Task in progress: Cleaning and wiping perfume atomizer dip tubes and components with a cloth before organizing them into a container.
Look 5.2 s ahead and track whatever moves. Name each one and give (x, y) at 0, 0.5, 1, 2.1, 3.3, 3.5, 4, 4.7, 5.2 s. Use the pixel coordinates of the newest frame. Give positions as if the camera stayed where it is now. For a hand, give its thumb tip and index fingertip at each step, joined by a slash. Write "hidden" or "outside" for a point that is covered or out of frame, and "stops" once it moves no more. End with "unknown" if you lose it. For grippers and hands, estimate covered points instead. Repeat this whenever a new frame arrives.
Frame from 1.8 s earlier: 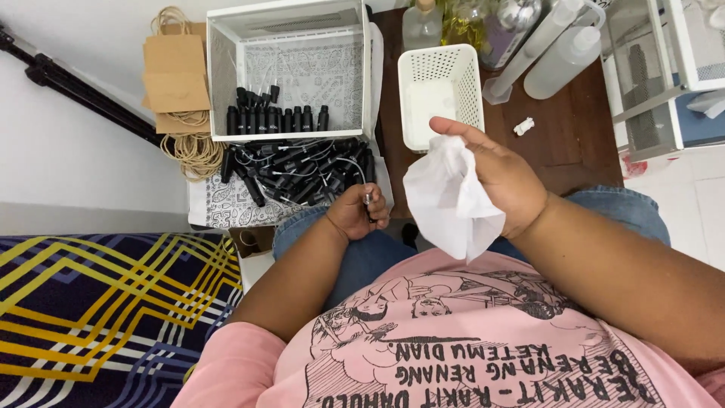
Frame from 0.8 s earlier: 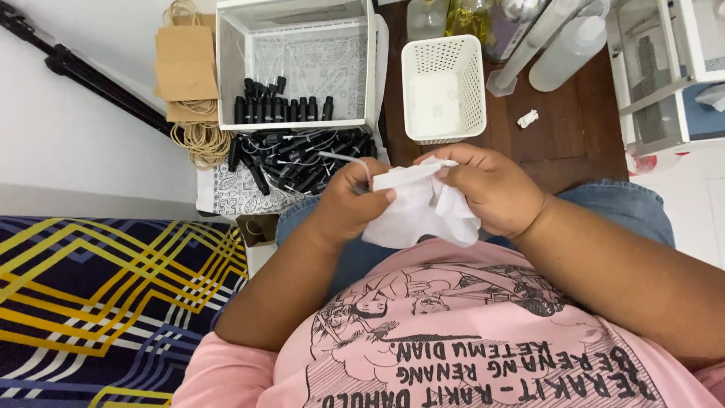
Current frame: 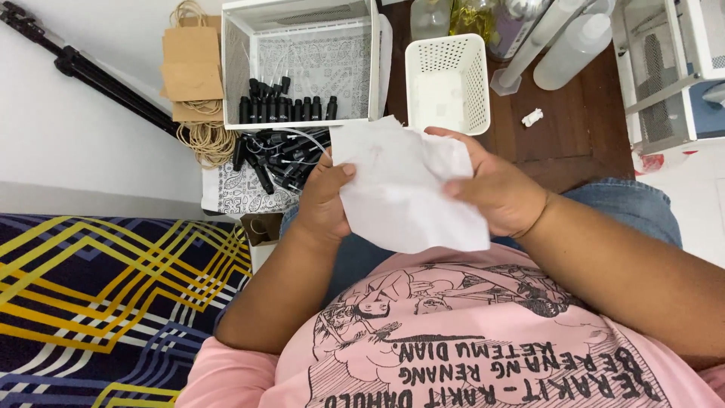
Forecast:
large white tissue: (406, 187) (405, 191) (400, 184) (421, 166) (414, 164) (407, 179) (410, 184) (454, 208) (446, 145)
black spray pump with dip tube: (317, 145) (317, 161) (325, 145) (354, 169) (342, 176) (341, 183) (352, 181) (387, 194) (381, 189)
left hand: (361, 166)/(348, 160) (358, 181)/(334, 180) (347, 153)/(342, 158) (359, 144)/(362, 142) (349, 150)/(358, 138) (349, 163)/(365, 157) (362, 180)/(376, 169) (401, 218)/(414, 201) (401, 169)/(417, 152)
right hand: (445, 180)/(427, 135) (455, 140)/(436, 149) (418, 193)/(413, 184) (435, 156)/(436, 148) (449, 229)/(435, 158) (444, 203)/(431, 176) (450, 183)/(432, 181) (456, 198)/(443, 187) (538, 124)/(443, 183)

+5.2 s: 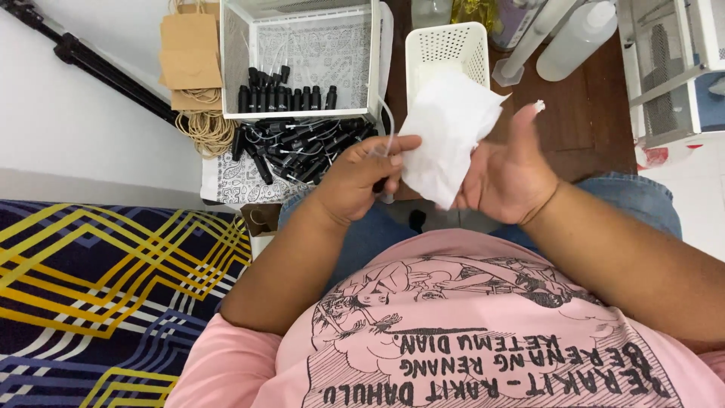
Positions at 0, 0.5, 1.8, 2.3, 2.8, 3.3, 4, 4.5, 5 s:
large white tissue: (447, 134) (451, 150) (453, 156) (455, 155) (453, 177) (440, 191) (495, 135) (503, 153) (561, 107)
black spray pump with dip tube: (381, 179) (384, 188) (383, 189) (392, 193) (411, 199) (418, 209) (446, 209) (464, 174) (512, 149)
left hand: (402, 159)/(418, 142) (405, 169)/(419, 155) (400, 156)/(410, 154) (396, 168)/(413, 168) (427, 170)/(429, 177) (434, 180)/(433, 184) (457, 214)/(457, 212) (480, 152)/(495, 154) (480, 159)/(465, 148)
right hand: (540, 112)/(443, 173) (450, 151)/(446, 150) (452, 139)/(449, 133) (453, 133)/(444, 132) (465, 165)/(426, 166) (437, 189)/(429, 181) (494, 125)/(492, 119) (490, 148)/(489, 147) (577, 65)/(554, 83)

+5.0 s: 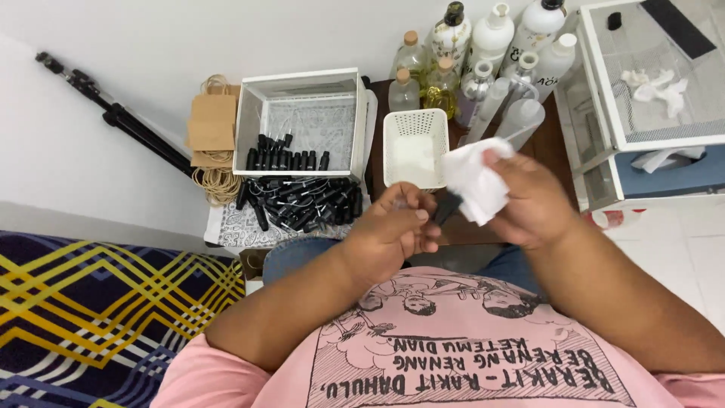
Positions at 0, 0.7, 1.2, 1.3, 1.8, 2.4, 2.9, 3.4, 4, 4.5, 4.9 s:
large white tissue: (476, 179) (507, 125) (478, 208) (472, 205) (464, 140) (427, 151) (467, 173) (514, 192) (518, 183) stops
small clear plastic cap: (399, 204) (398, 197) (398, 194) (400, 194) (429, 200) (418, 197) (415, 194) (424, 193) (423, 190) (421, 192) (415, 193)
small twisted tissue wad: (493, 173) (493, 173) (493, 173) (493, 173) (493, 173) (493, 173) (493, 173) (493, 173) (491, 165) (455, 179) (450, 182)
left hand: (426, 214)/(415, 205) (421, 188)/(417, 194) (391, 185)/(406, 186) (397, 188)/(408, 182) (435, 203)/(432, 190) (424, 201)/(420, 191) (418, 192)/(416, 189) (422, 193)/(420, 190) stops
right hand: (483, 151)/(469, 162) (506, 134)/(495, 136) (471, 225)/(470, 218) (464, 221)/(456, 212) (458, 194)/(451, 184) (436, 192)/(431, 188) (478, 191)/(476, 185) (506, 183)/(506, 174) (490, 164)/(487, 164) (446, 188)/(443, 178) (444, 189)/(441, 181)

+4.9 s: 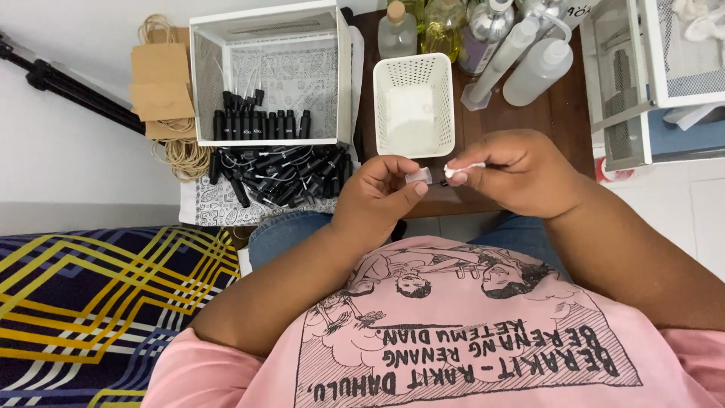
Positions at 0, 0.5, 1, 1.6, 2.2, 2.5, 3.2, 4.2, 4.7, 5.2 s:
small twisted tissue wad: (462, 168) (444, 179) (432, 186) (428, 195) (423, 200) (426, 179) (439, 174) (450, 164) (441, 176) (440, 183)
left hand: (426, 183)/(418, 167) (431, 189)/(424, 172) (429, 194)/(421, 177) (422, 195)/(417, 179) (407, 200)/(411, 200) (413, 196)/(411, 174) (432, 186)/(433, 171) (443, 164)/(442, 158) (438, 166)/(438, 164) (439, 180)/(442, 178)
right hand: (454, 173)/(451, 165) (445, 185)/(441, 175) (441, 192)/(440, 180) (439, 194)/(429, 190) (430, 198)/(433, 206) (440, 185)/(434, 176) (438, 180)/(437, 179) (450, 166)/(452, 158) (451, 172)/(443, 160) (443, 188)/(442, 174)

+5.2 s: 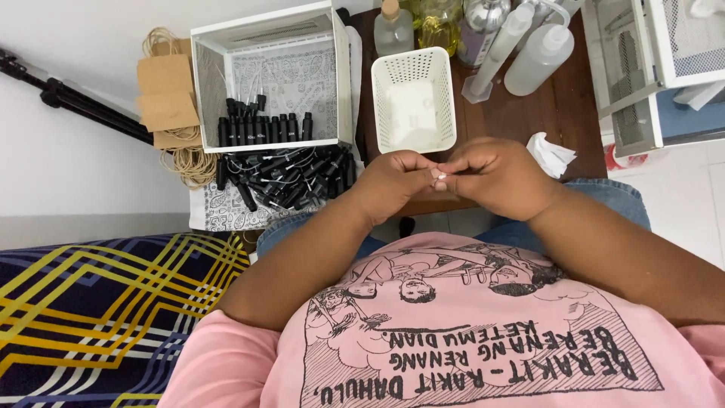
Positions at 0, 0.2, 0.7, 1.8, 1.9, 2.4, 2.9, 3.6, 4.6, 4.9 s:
black spray pump with dip tube: (455, 171) (455, 171) (455, 171) (467, 164) (475, 145) (516, 118) (464, 137) (502, 111) (535, 127) (538, 132)
small twisted tissue wad: (441, 177) (448, 166) (465, 140) (520, 105) stops
left hand: (439, 174)/(443, 172) (446, 171)/(447, 169) (410, 155)/(419, 154) (313, 191)/(349, 198) (313, 192)/(347, 199) (313, 193)/(345, 199) (296, 198)/(332, 202) (294, 197)/(327, 200) stops
right hand: (444, 182)/(443, 168) (447, 176)/(445, 168) (464, 154)/(464, 141) (467, 172)/(463, 154) (473, 159)/(467, 138) (532, 123)/(514, 104) (485, 122)/(479, 116) (528, 96)/(499, 102) (556, 95)/(543, 112) (562, 99)/(547, 117)

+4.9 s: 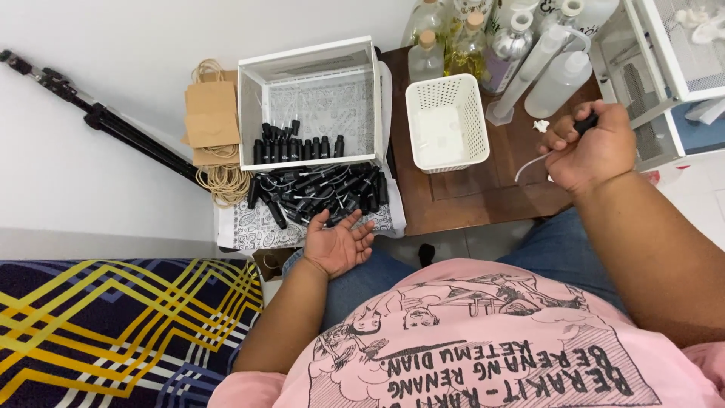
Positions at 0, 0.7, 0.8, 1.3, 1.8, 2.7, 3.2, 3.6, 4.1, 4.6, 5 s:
large white tissue: (575, 167) (575, 167) (575, 167) (575, 167) (575, 167) (553, 158) (546, 159) (558, 156) (567, 153) (513, 219) (501, 205)
black spray pump with dip tube: (585, 124) (574, 123) (577, 124) (579, 124) (449, 207) (426, 172) (416, 160) (462, 154) (489, 206) (478, 224) (460, 214)
left hand: (328, 210)/(359, 213) (327, 209)/(359, 213) (327, 210)/(359, 213) (326, 211)/(358, 214) (387, 224)/(396, 215) (427, 185)/(425, 170) (423, 174)/(419, 163) (470, 165)/(461, 152) (502, 219)/(485, 198) (486, 236)/(469, 222) (469, 222)/(456, 211)
right hand: (596, 102)/(584, 118) (584, 105)/(575, 115) (583, 106)/(576, 117) (593, 102)/(573, 118) (451, 215)/(445, 198) (542, 171)/(556, 149) (539, 177)/(548, 160) (556, 160)/(557, 157) (566, 154)/(555, 149) (490, 229)/(489, 218) (486, 199)/(484, 198)

